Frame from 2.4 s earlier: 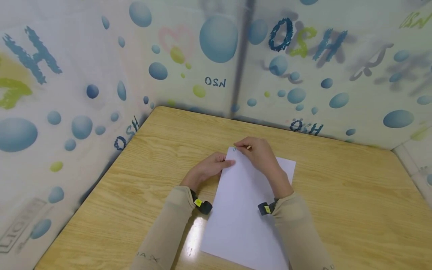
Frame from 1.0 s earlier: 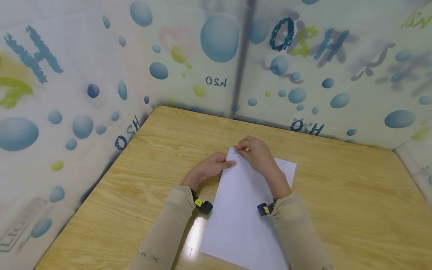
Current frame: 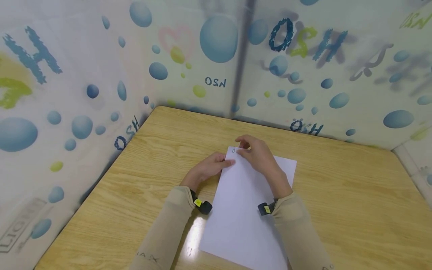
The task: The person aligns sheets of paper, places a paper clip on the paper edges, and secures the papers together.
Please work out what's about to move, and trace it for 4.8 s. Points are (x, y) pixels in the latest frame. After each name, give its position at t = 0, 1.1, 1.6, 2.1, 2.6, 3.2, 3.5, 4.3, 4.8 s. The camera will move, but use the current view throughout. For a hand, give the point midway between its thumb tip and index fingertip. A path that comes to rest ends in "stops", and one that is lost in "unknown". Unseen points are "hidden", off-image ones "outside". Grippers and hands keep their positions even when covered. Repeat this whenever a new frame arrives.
white paper sheets: (250, 201) (250, 201) (249, 201) (254, 197) (254, 199) (255, 199) (256, 197) (258, 191) (259, 192)
small paper clip: (234, 150) (233, 149) (233, 149) (231, 147) (232, 147) (232, 147) (232, 145) (235, 140) (236, 141)
left hand: (232, 164) (232, 164) (232, 163) (231, 160) (231, 160) (232, 159) (231, 159) (227, 155) (227, 156)
right hand: (233, 148) (234, 150) (254, 154) (281, 157) (279, 163) (279, 169) (281, 167) (288, 169) (289, 169)

